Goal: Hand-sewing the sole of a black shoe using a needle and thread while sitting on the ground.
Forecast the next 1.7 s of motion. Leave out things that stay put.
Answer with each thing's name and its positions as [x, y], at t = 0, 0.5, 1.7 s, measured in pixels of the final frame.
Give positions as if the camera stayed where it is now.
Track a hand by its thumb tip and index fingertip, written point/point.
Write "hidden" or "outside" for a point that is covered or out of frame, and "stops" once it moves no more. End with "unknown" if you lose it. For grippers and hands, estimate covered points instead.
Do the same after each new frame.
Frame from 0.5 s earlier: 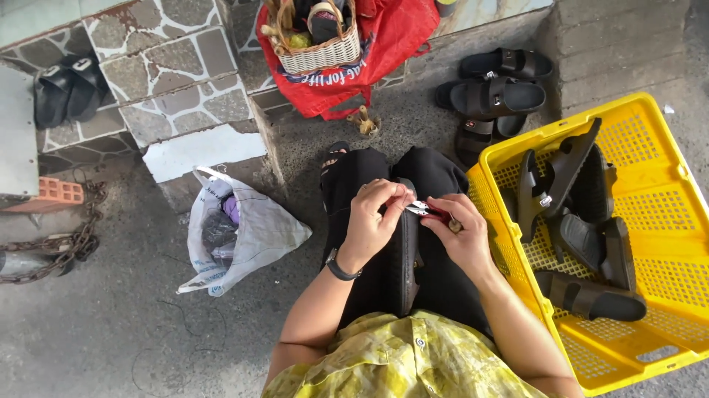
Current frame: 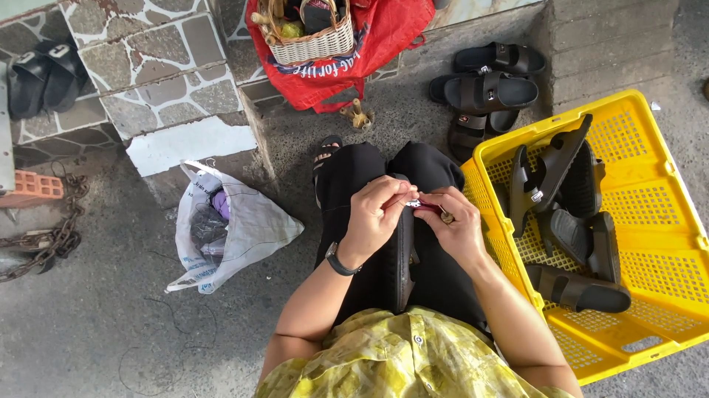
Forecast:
red thread snips with wooden-handled awl: [428, 207] [427, 205] [416, 184]
left hand: [418, 191]/[412, 198] [413, 190]/[409, 194] [297, 162]/[276, 150]
right hand: [414, 213]/[419, 198] [413, 212]/[418, 196] [406, 196]/[415, 173]

